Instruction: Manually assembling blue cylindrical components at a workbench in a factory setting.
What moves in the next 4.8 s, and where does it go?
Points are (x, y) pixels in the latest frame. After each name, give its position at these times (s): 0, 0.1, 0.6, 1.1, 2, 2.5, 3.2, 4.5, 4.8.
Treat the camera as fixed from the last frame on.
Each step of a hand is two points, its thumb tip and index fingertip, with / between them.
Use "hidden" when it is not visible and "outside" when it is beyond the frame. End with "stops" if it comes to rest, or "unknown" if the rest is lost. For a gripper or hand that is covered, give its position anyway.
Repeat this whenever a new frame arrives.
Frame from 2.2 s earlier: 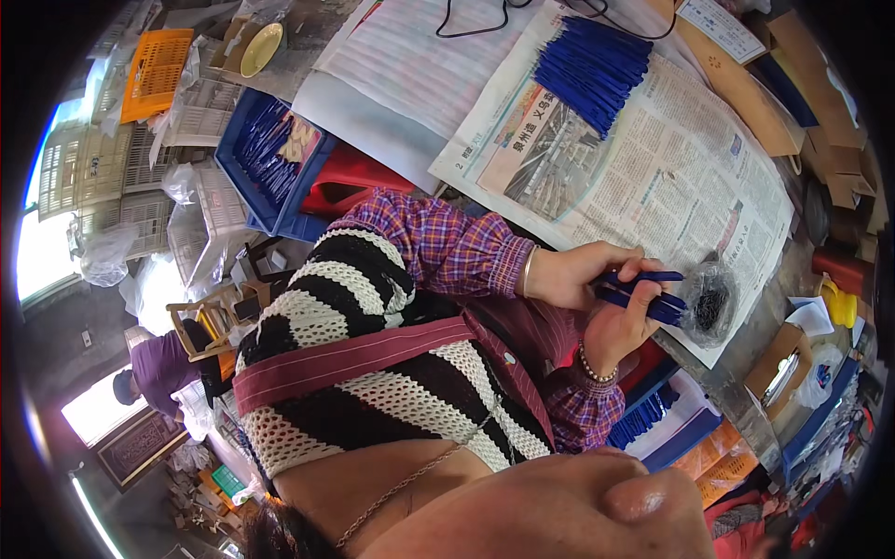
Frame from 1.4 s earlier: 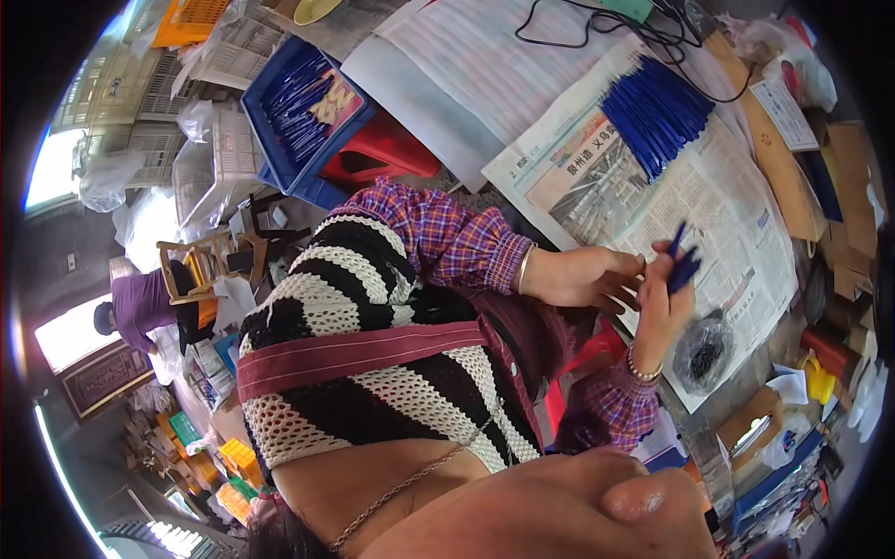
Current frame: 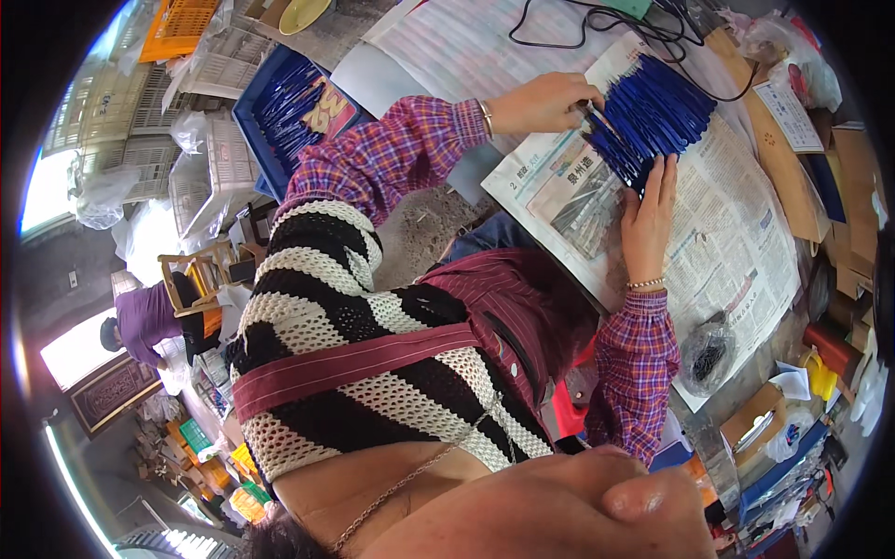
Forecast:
bunch of blue pen barrels: (614, 151) (616, 151) (617, 151) (626, 149) (634, 160) (634, 155) hidden hidden hidden
left hand: (580, 124)/(600, 109) (588, 123)/(605, 111) (586, 122)/(602, 107) (602, 138)/(616, 117) (599, 132)/(609, 126) (615, 113)/(620, 104) (698, 201)/(712, 207) (739, 320)/(746, 327) (747, 315)/(752, 325)
right hand: (633, 189)/(661, 156) (637, 188)/(662, 153) (640, 189)/(665, 148) (642, 185)/(663, 147) (650, 204)/(666, 178) (654, 204)/(674, 177) (690, 407)/(700, 397) (671, 417)/(679, 415) (683, 414)/(690, 415)

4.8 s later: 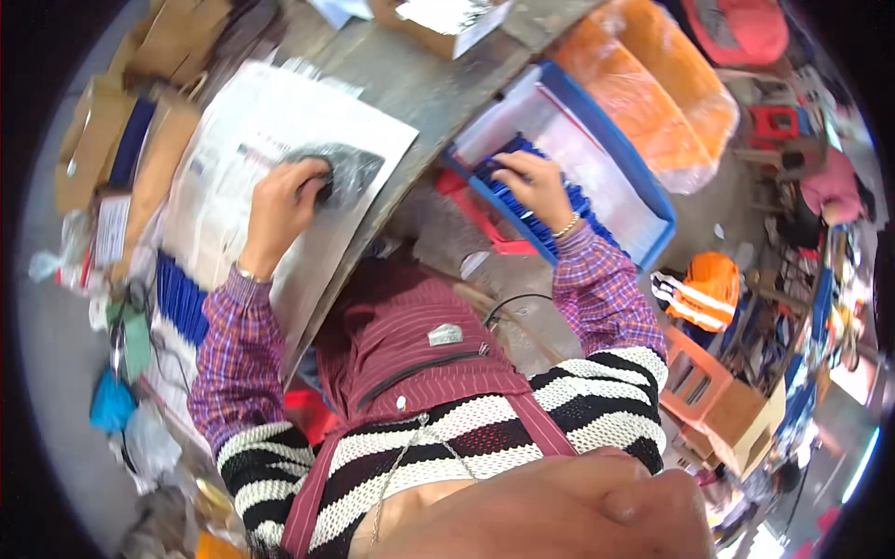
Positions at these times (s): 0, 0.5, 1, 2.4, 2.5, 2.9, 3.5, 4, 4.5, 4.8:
blue pen barrel: hidden (465, 203) (456, 224) (420, 250) (418, 254) (407, 265) (405, 258) (397, 268) (420, 288) (421, 285)
small metal spring: hidden hidden hidden (392, 232) (396, 238) hidden hidden hidden (399, 292) (400, 289)
left hand: (314, 181)/(322, 167) (306, 176)/(318, 163) (311, 178)/(323, 165) (366, 235)/(382, 226) (370, 238)/(388, 231) (383, 251)/(393, 245) (376, 257)/(384, 250) (370, 268)/(378, 261) (390, 295)/(397, 285) (395, 295)/(400, 283)
right hand: (497, 175)/(498, 162) (468, 216)/(465, 200) (462, 241)/(456, 224) (428, 261)/(417, 245) (425, 267)/(414, 251) (418, 279)/(408, 261) (418, 274)/(409, 256) (412, 280)/(401, 265) (432, 297)/(421, 285) (431, 295)/(421, 283)

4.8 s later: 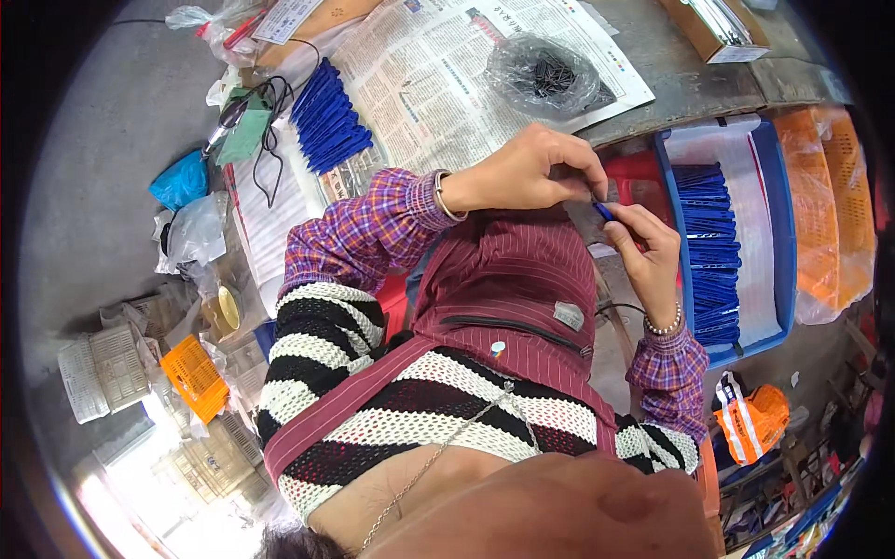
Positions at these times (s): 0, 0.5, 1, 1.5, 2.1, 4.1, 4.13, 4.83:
blue pen barrel: (604, 211) (606, 209) (599, 209) (587, 206) (605, 208) (700, 194) (700, 194) (674, 196)
blue pen barrel: hidden hidden hidden hidden hidden (682, 180) (683, 181) (643, 179)
left hand: (585, 199)/(598, 192) (579, 198)/(594, 190) (577, 193)/(592, 192) (570, 197)/(588, 197) (596, 193)/(604, 185) (562, 59)/(558, 52) (561, 59)/(557, 53) (544, 71)/(566, 60)
right hand: (608, 226)/(605, 209) (607, 224)/(605, 210) (603, 223)/(603, 208) (595, 219)/(595, 204) (606, 219)/(602, 205) (677, 190)/(687, 180) (676, 190)/(686, 180) (644, 202)/(649, 188)

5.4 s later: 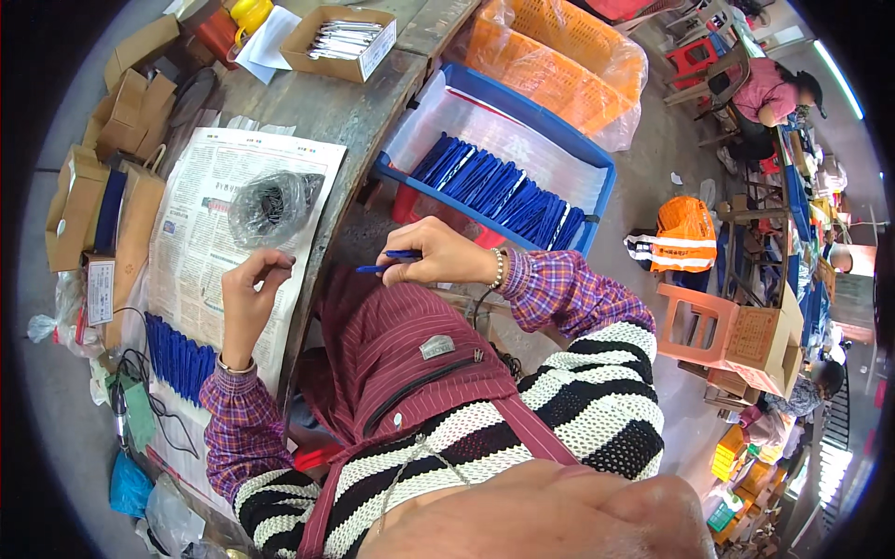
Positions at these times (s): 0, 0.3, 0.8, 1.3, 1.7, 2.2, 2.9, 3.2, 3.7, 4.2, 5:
blue pen barrel: (403, 254) (399, 260) (396, 266) (403, 262) (402, 267) (386, 288) (429, 298) (424, 298) (416, 296) (418, 290) (426, 212)
blue pen barrel: (373, 268) (370, 275) (368, 279) (377, 273) (378, 278) (365, 300) (395, 304) (390, 306) (384, 303) (389, 298) (400, 209)
small metal spring: hidden hidden (314, 260) (319, 257) hidden hidden (369, 306) (364, 306) (363, 302) hidden hidden
left hand: (282, 269)/(283, 261) (286, 276)/(289, 266) (303, 271)/(306, 263) (308, 264)/(313, 252) (310, 271)/(315, 261) (313, 298)/(320, 288) (363, 313)/(366, 301) (362, 314)/(365, 300) (356, 310)/(359, 296) (365, 306)/(367, 287) (290, 237)/(295, 222)
right hand: (387, 285)/(385, 269) (383, 289)/(378, 273) (383, 293)/(378, 276) (389, 285)/(387, 272) (389, 290)/(386, 276) (383, 307)/(377, 291) (407, 312)/(399, 301) (402, 313)/(396, 302) (397, 311)/(391, 299) (400, 306)/(391, 295) (402, 215)/(398, 231)

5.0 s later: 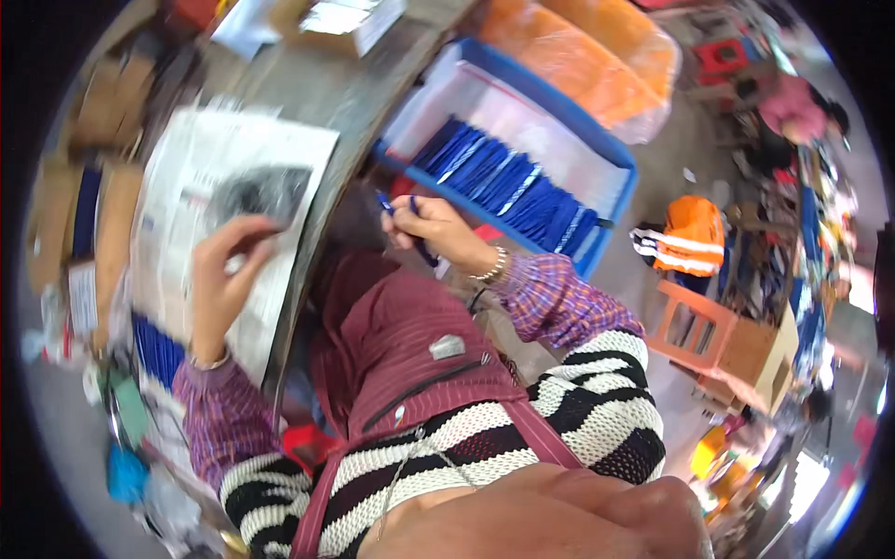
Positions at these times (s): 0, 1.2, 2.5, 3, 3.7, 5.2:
blue pen barrel: (415, 210) hidden (459, 165) (370, 321) (382, 303) hidden
blue pen barrel: hidden hidden (428, 172) (355, 344) (348, 318) hidden
left hand: (266, 245)/(271, 227) (240, 221)/(243, 209) (247, 239)/(248, 222) (239, 259)/(241, 248) (303, 342)/(305, 328) (322, 365)/(326, 343)
right hand: (390, 213)/(385, 231) (411, 160)/(410, 155) (432, 175)/(425, 168) (355, 341)/(351, 342) (355, 325)/(344, 317) (362, 305)/(354, 296)

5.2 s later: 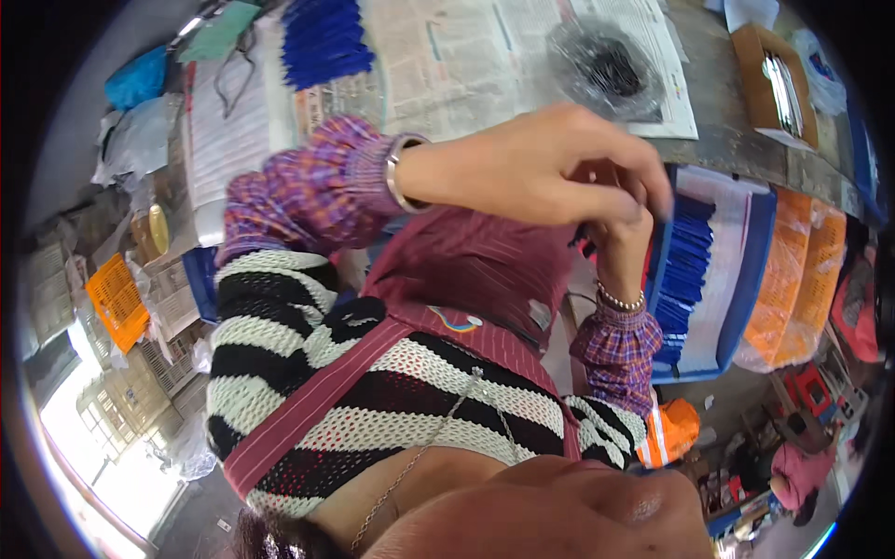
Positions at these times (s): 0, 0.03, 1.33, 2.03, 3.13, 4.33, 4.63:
blue pen barrel: hidden hidden hidden hidden hidden (698, 190) (678, 226)
left hand: (622, 215)/(650, 214) (644, 249)/(668, 250) (691, 434)/(677, 420) (727, 394)/(734, 391) (581, 37)/(600, 33) (607, 47)/(611, 42) (609, 56)/(626, 49)
right hand: (602, 195)/(598, 180) (606, 195)/(604, 178) (603, 210)/(597, 199) (639, 172)/(629, 170) (709, 204)/(708, 198) (698, 194)/(705, 186) (662, 216)/(667, 212)

